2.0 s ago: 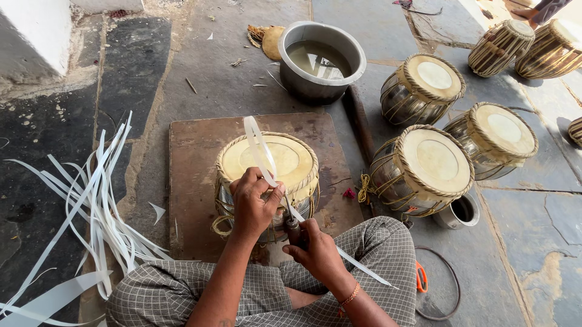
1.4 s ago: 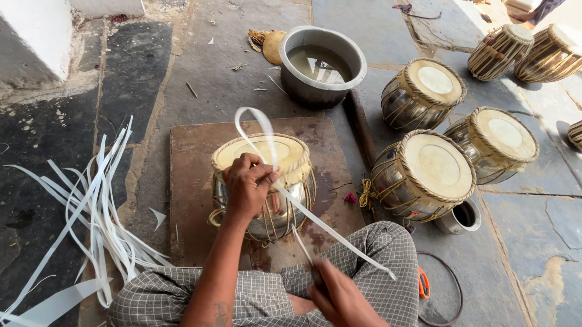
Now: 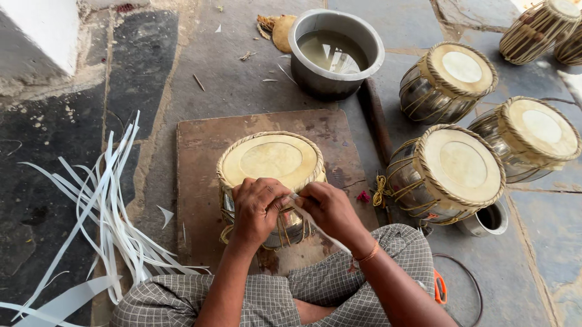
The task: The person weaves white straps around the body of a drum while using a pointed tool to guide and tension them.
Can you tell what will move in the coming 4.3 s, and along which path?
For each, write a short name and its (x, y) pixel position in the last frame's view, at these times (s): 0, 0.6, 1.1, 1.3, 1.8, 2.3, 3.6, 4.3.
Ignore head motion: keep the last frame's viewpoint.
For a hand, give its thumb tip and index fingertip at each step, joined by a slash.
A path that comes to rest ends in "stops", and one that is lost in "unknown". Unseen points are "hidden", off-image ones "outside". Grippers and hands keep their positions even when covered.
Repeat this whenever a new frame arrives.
tabla drum with cream head and braided rim: (271, 177) (270, 174) (283, 193) (287, 203) (293, 209) (285, 190) (289, 199) (306, 234)
awl with wooden handle: hidden hidden hidden hidden (425, 238) (319, 170) (284, 219) (308, 250)
white lacing strap: (305, 213) (300, 210) (320, 287) (337, 314) (323, 325) (306, 267) (301, 282) outside
left hand: (289, 198)/(288, 192) (285, 188)/(280, 187) (294, 243)/(286, 240) (299, 261)/(293, 249) (295, 235)/(293, 225) (291, 216)/(292, 201) (279, 229)/(276, 222) (303, 312)/(294, 306)
right hand: (296, 201)/(304, 199) (291, 209)/(307, 214) outside/(365, 318) outside (458, 223)/(449, 185) (339, 143)/(331, 140) (265, 170)/(257, 167) outside

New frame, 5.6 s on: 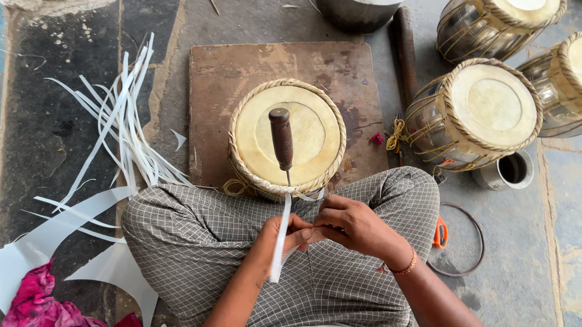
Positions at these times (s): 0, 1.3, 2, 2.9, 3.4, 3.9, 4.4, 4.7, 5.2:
tabla drum with cream head and braided rim: (286, 141) (286, 141) (283, 132) (289, 128) (283, 133) (284, 131) (285, 134) (282, 132) (288, 125)
awl with wooden handle: (282, 145) (275, 144) (293, 106) (343, 279) (343, 279) (343, 279) (343, 279) (360, 281) (359, 103)
white lacing strap: (282, 241) (280, 241) (289, 218) (297, 212) (311, 91) (341, 125) (329, 126) (310, 105) (310, 105)
left hand: (314, 229)/(314, 230) (292, 202)/(293, 205) (286, 190)/(300, 179) (291, 187)/(289, 175) (294, 194)/(288, 181) (291, 184)/(286, 178) (293, 189)/(289, 181) (258, 166)/(253, 159) (297, 150)/(294, 148)
right hand: (318, 235)/(317, 224) (263, 143)/(264, 109) (306, 71)/(296, 47) (295, 182)/(299, 173) (310, 150)/(303, 124) (296, 172)/(300, 167) (313, 148)/(318, 149) (325, 285)/(316, 279) (388, 83)/(391, 79)

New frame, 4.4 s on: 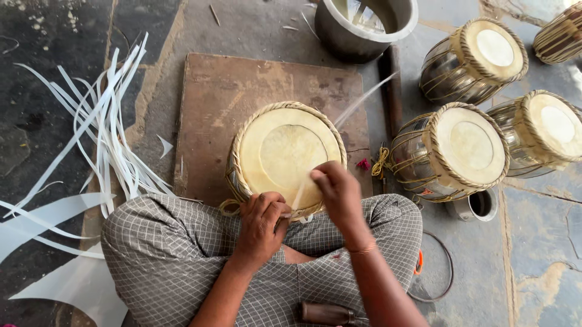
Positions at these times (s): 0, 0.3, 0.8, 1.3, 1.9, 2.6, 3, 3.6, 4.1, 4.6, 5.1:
tabla drum with cream head and braided rim: (287, 161) (287, 160) (290, 151) (281, 144) (283, 138) (287, 160) stops
awl with wooden handle: (334, 315) (350, 315) (376, 147) (300, 121) (275, 130) (285, 169) stops
white lacing strap: (326, 154) (309, 132) (309, 132) (309, 132) (309, 132) (309, 132) (292, 175) (281, 226) (281, 227) (297, 246) (278, 236)
left hand: (290, 217)/(288, 209) (259, 192)/(254, 184) (299, 179)/(295, 176) (287, 174)/(286, 171) (270, 166)/(270, 156) (261, 204)/(260, 197) (281, 228)/(283, 237) (284, 230)/(278, 240) (280, 227)/(277, 238) (303, 257)/(308, 244) (292, 244)/(299, 239)
right hand: (313, 177)/(317, 178) (313, 318)/(303, 310) (402, 130)/(403, 125) (316, 105)/(301, 116) (260, 110)/(258, 124) (336, 176)/(327, 175) (277, 269)/(283, 261) (319, 256)/(316, 249) (318, 252)/(315, 252) (315, 257)/(307, 239) (313, 236)/(319, 224)

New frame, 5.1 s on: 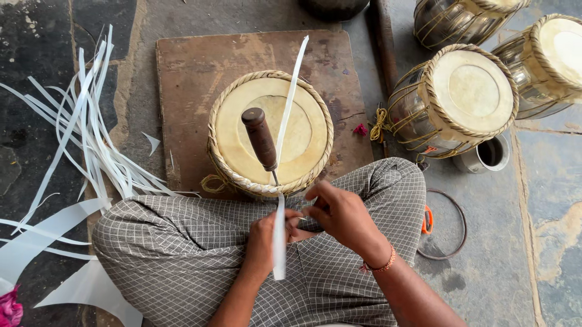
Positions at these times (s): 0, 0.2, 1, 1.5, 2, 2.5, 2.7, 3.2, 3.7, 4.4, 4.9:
awl with wooden handle: (261, 145) (261, 145) (252, 139) (247, 138) (261, 149) (272, 130) (329, 33) (331, 281) stops
white lacing strap: (280, 213) (276, 219) (263, 217) (260, 225) (262, 231) (269, 224) (279, 181) (285, 165) (337, 138) (292, 120) (291, 121)
left hand: (290, 220)/(298, 214) (283, 213)/(291, 208) (271, 203)/(273, 204) (271, 208)/(272, 204) (263, 206)/(254, 203) (276, 194)/(289, 183) (275, 198)/(289, 189) (281, 194)/(277, 184) (281, 195)/(278, 187) (284, 188)/(282, 176) (289, 187)/(286, 178)
right hand: (307, 210)/(312, 196) (276, 248)/(274, 213) (223, 109)/(225, 108) (221, 113)/(226, 113) (239, 108)/(241, 114) (269, 94)/(250, 79) (345, 2)/(324, 12) (296, 219)/(293, 200) (385, 93)/(389, 88) (291, 182)/(289, 128) (285, 189)/(295, 170)

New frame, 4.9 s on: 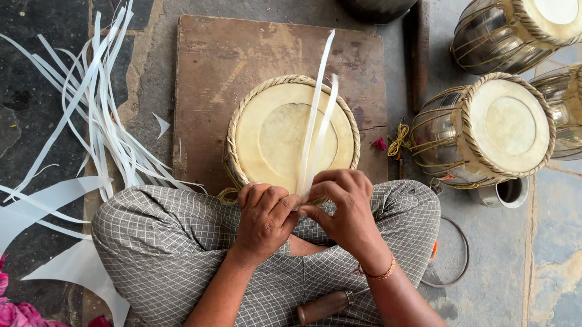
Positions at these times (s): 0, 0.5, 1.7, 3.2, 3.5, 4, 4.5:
awl with wooden handle: (331, 304) (331, 304) (394, 159) (375, 249) (366, 247) (366, 238) (374, 204)
white lacing strap: (315, 136) (289, 138) (308, 123) stops
right hand: (300, 212)/(313, 193) (306, 190)/(313, 188) (425, 132)/(435, 114) (379, 274)/(359, 234) (372, 274)/(350, 228) (366, 255)/(347, 216) (385, 208)/(359, 193)

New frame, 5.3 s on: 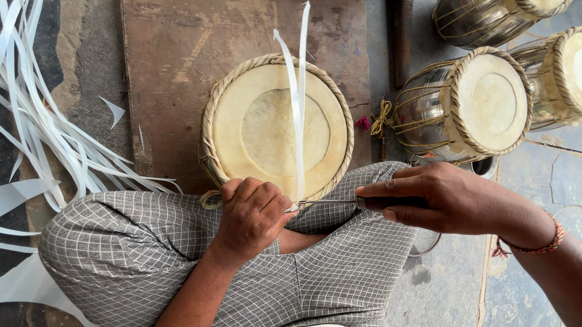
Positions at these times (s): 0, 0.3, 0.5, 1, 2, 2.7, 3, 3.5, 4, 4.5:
awl with wooden handle: (377, 203) (370, 186) (370, 195) (360, 232) (337, 250) (343, 275) (366, 288) stops
white lacing strap: (298, 114) (298, 114) (298, 114) (298, 114) (296, 119) (296, 113) (294, 103) (295, 95) (271, 85) (290, 167)
left hand: (297, 212)/(289, 206) (295, 212)/(288, 204) (293, 211)/(290, 202) (295, 210)/(295, 203) (296, 213)/(295, 199) (295, 146)/(288, 145) (306, 113)/(291, 102) (337, 67)/(309, 26) (283, 36)/(286, 46) (318, 230)/(324, 206)
right hand: (383, 217)/(354, 194) (377, 197)/(352, 181) (378, 211)/(351, 189) (359, 250)/(348, 218) (336, 267)/(334, 226) (339, 285)/(333, 239) outside outside (325, 238)/(318, 202) (346, 168)/(341, 133)

